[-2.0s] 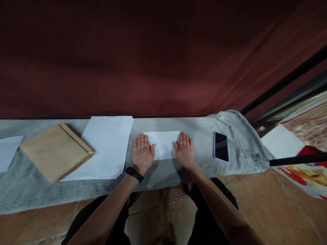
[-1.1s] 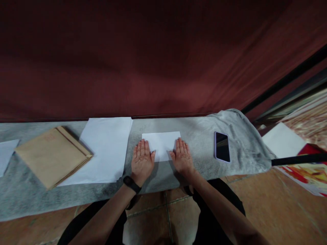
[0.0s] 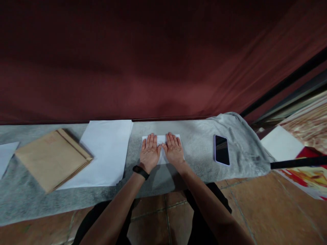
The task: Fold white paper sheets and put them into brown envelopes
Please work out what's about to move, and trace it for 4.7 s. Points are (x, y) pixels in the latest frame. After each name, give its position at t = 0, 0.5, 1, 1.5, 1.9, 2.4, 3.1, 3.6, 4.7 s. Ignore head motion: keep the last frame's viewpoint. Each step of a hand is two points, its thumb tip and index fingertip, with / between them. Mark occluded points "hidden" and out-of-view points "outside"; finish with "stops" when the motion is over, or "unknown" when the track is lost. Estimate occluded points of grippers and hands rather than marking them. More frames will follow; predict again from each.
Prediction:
left hand: (159, 147)/(156, 137) (154, 148)/(148, 138) (160, 158)/(160, 145) (158, 159)/(155, 147) (156, 156)/(152, 143) (161, 150)/(161, 139) (156, 148)/(147, 138) (161, 157)/(161, 144) (156, 154)/(150, 142)
right hand: (164, 145)/(167, 135) (170, 146)/(176, 136) (162, 157)/(164, 145) (166, 157)/(169, 144) (171, 153)/(175, 142) (162, 147)/(163, 138) (171, 146)/(178, 136) (164, 156)/(165, 144) (174, 151)/(178, 140)

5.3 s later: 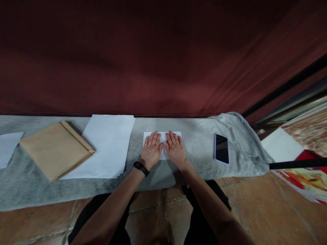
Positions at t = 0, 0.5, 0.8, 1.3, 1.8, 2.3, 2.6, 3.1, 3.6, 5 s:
left hand: (161, 145)/(160, 135) (160, 146)/(154, 134) (160, 146)/(154, 134) (160, 146)/(154, 135) (160, 146)/(153, 135) (160, 146)/(155, 135) (167, 150)/(166, 139) (166, 150)/(164, 138) (164, 151)/(164, 139) (154, 146)/(148, 135)
right hand: (165, 144)/(167, 134) (169, 143)/(173, 133) (172, 143)/(176, 133) (176, 142)/(180, 133) (166, 149)/(168, 138) (169, 148)/(172, 137) (170, 148)/(173, 137) (174, 145)/(178, 136) (164, 146)/(164, 137) (175, 144)/(180, 134)

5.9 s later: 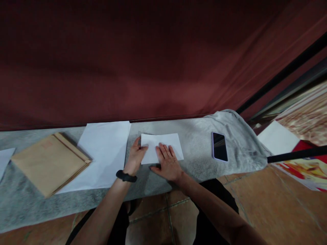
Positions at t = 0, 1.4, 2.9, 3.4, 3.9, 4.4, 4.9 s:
left hand: (149, 146)/(145, 137) (147, 151)/(142, 134) (156, 151)/(151, 140) (153, 152)/(148, 141) (153, 152)/(148, 141) (162, 153)/(160, 142) (155, 153)/(153, 142)
right hand: (151, 168)/(157, 148) (181, 151)/(181, 141) (167, 147)/(170, 137) (173, 147)/(176, 137) (175, 147)/(179, 137) (165, 151)/(165, 142) (173, 150)/(173, 140)

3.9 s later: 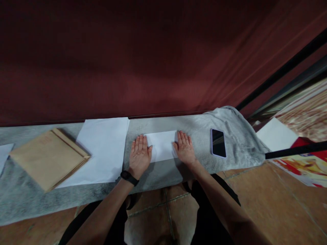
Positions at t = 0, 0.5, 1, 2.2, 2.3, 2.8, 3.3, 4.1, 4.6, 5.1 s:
left hand: (151, 148)/(146, 137) (160, 149)/(159, 138) (154, 149)/(151, 138) (160, 145)/(158, 135) (159, 145)/(156, 135) (157, 147)/(150, 136) (158, 150)/(154, 138) (160, 158)/(160, 147) (156, 160)/(154, 148) (159, 148)/(159, 138)
right hand: (174, 143)/(178, 133) (164, 147)/(164, 138) (172, 146)/(172, 136) (164, 143)/(164, 134) (165, 143)/(165, 133) (170, 143)/(172, 133) (169, 144)/(171, 135) (165, 149)/(165, 139) (167, 149)/(169, 138) (162, 145)/(162, 137)

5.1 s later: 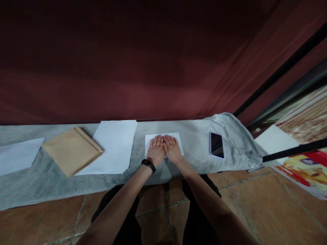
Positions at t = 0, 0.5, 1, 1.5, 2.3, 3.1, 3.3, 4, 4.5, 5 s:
left hand: (163, 147)/(162, 138) (161, 145)/(160, 136) (161, 145)/(156, 135) (159, 146)/(154, 137) (162, 148)/(161, 138) (162, 146)/(158, 137) (162, 146)/(158, 137) (160, 146)/(156, 137) (161, 145)/(158, 136) (165, 146)/(165, 138)
right hand: (165, 144)/(165, 138) (164, 142)/(165, 135) (173, 141)/(176, 134) (177, 141)/(180, 134) (166, 144)/(168, 136) (173, 143)/(174, 135) (173, 143)/(176, 135) (176, 143)/(178, 134) (170, 144)/(171, 136) (167, 145)/(167, 137)

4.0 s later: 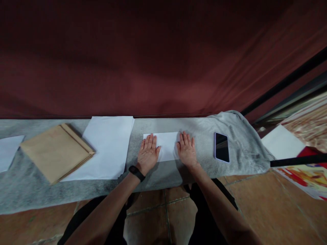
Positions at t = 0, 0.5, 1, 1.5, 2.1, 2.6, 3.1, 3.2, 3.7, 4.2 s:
folded white paper sheet: (162, 146) (163, 147) (163, 146) (163, 147) (164, 147) (167, 139) (161, 148) (161, 150) (163, 150) (163, 148)
left hand: (159, 147)/(155, 137) (161, 146)/(158, 136) (165, 148)/(165, 138) (161, 145)/(158, 135) (160, 147)/(153, 136) (157, 141)/(151, 132) (141, 129)/(142, 123) (151, 136)/(153, 129) (154, 158)/(161, 151) (153, 157)/(156, 155)
right hand: (178, 144)/(179, 134) (171, 146)/(172, 137) (168, 146)/(167, 137) (169, 143)/(172, 134) (181, 143)/(183, 138) (186, 135)/(185, 139) (170, 161)/(164, 161) (167, 166)/(162, 165) (177, 162)/(170, 159) (174, 159)/(168, 156)

